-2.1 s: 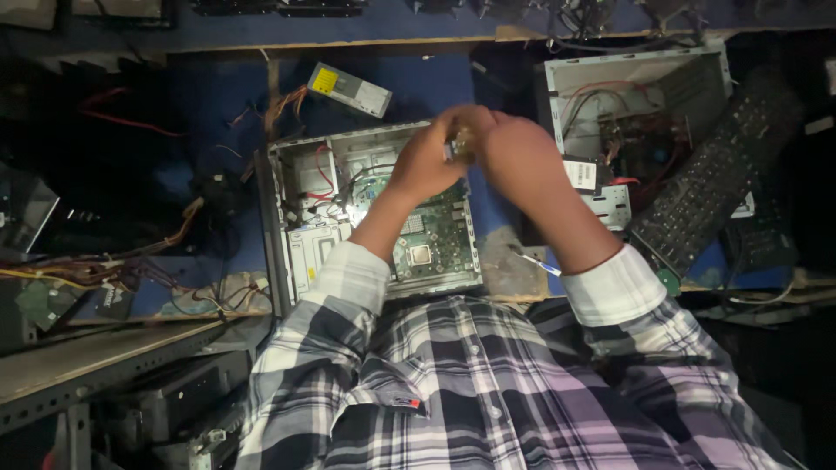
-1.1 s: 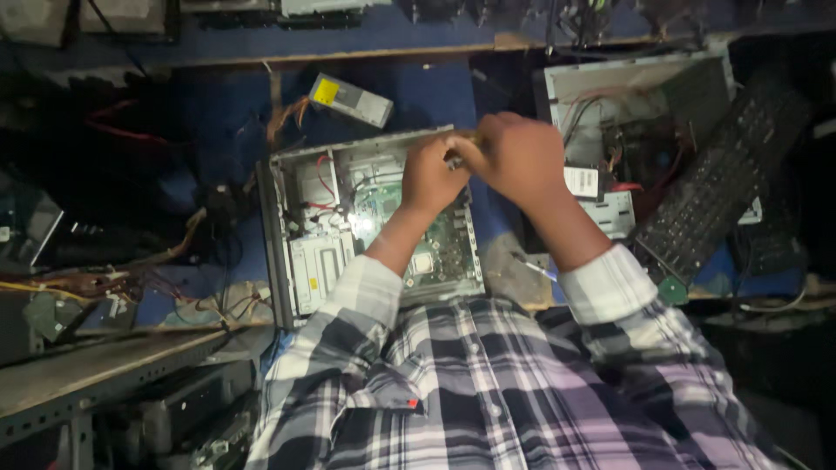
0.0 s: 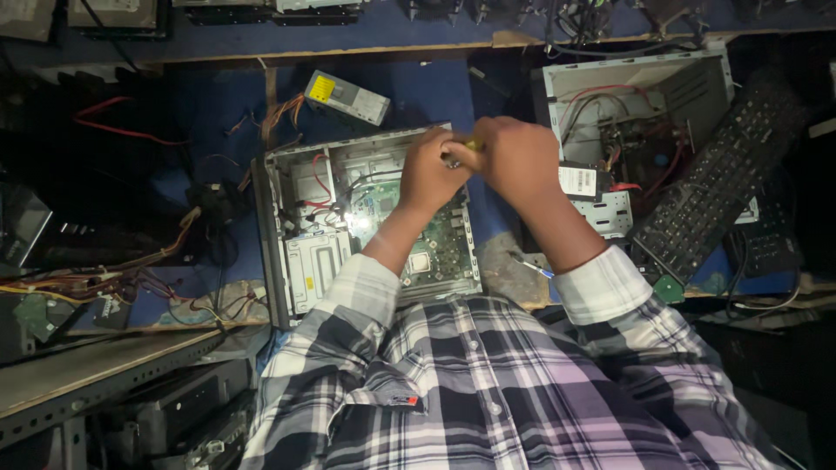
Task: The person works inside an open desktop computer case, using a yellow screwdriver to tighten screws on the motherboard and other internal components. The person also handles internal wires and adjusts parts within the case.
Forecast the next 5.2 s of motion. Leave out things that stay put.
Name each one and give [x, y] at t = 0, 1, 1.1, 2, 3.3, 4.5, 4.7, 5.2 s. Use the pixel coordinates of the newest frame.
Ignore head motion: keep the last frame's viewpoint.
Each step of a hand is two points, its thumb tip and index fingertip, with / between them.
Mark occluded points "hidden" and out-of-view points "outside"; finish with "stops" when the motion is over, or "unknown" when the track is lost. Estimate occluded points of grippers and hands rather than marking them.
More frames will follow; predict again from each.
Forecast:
long yellow screwdriver: [466, 145] [468, 143] [472, 142] [460, 147] [466, 149] [390, 264] [358, 272] [383, 251]
left hand: [474, 159]/[467, 143] [474, 160]/[470, 118] [480, 166]/[474, 136] [463, 156]/[463, 140] [412, 196]/[403, 175] [351, 266]/[366, 248] [349, 256]/[369, 250] [343, 264]/[353, 254]
right hand: [451, 154]/[481, 142] [470, 146]/[473, 132] [461, 146]/[493, 137] [457, 151]/[476, 137] [459, 151]/[467, 134] [478, 278]/[473, 275] [444, 301]/[437, 286] [403, 296]/[424, 310]

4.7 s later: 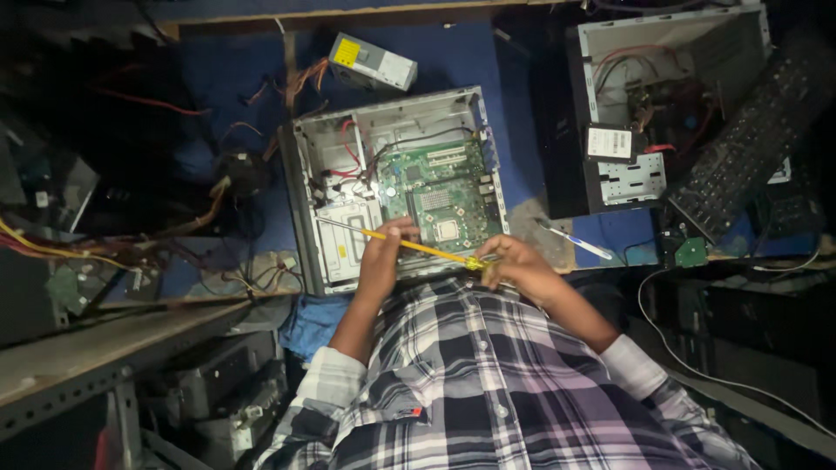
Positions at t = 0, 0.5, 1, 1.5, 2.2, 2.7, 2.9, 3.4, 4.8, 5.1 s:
long yellow screwdriver: [402, 243] [425, 221] [471, 198] [468, 188] [450, 183] [451, 183] [451, 183] [444, 200] [640, 227] [601, 225]
left hand: [394, 227]/[411, 221] [391, 235]/[398, 225] [321, 243]/[313, 227] [321, 242]/[315, 231] [321, 242]/[316, 230] [322, 240]/[318, 229] [324, 239]/[318, 229] [391, 249]/[389, 234] [533, 178]/[534, 175] [543, 193]/[540, 188]
right hand: [489, 269]/[481, 255] [448, 265]/[468, 279] [465, 244]/[473, 255] [463, 242]/[472, 259] [454, 238]/[465, 251] [455, 238]/[466, 253] [457, 241]/[467, 255] [462, 252]/[471, 257] [611, 276]/[624, 298] [592, 274]/[608, 295]

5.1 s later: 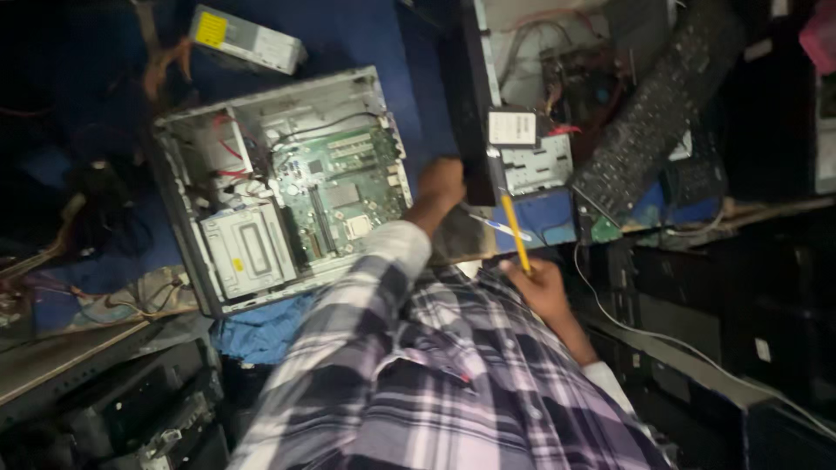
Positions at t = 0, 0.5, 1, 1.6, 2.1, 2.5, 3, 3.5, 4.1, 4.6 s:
long yellow screwdriver: [511, 215] [441, 234] [384, 258] [362, 268] [353, 270] [338, 268] [321, 250] [312, 238] [301, 220] [313, 215]
left hand: [458, 182]/[456, 177] [386, 207]/[391, 200] [306, 234]/[310, 219] [282, 245]/[285, 231] [271, 249]/[273, 236] [254, 247]/[259, 231] [230, 235]/[238, 220] [218, 225]/[227, 216] [217, 206]/[228, 188] [231, 201]/[248, 181]
right hand: [505, 266]/[521, 286] [469, 280]/[480, 287] [428, 295]/[449, 297] [410, 303]/[428, 303] [404, 300]/[412, 300] [404, 300]/[406, 289] [413, 277]/[407, 260] [404, 265]/[402, 251] [390, 263]/[390, 251] [399, 262]/[399, 252]

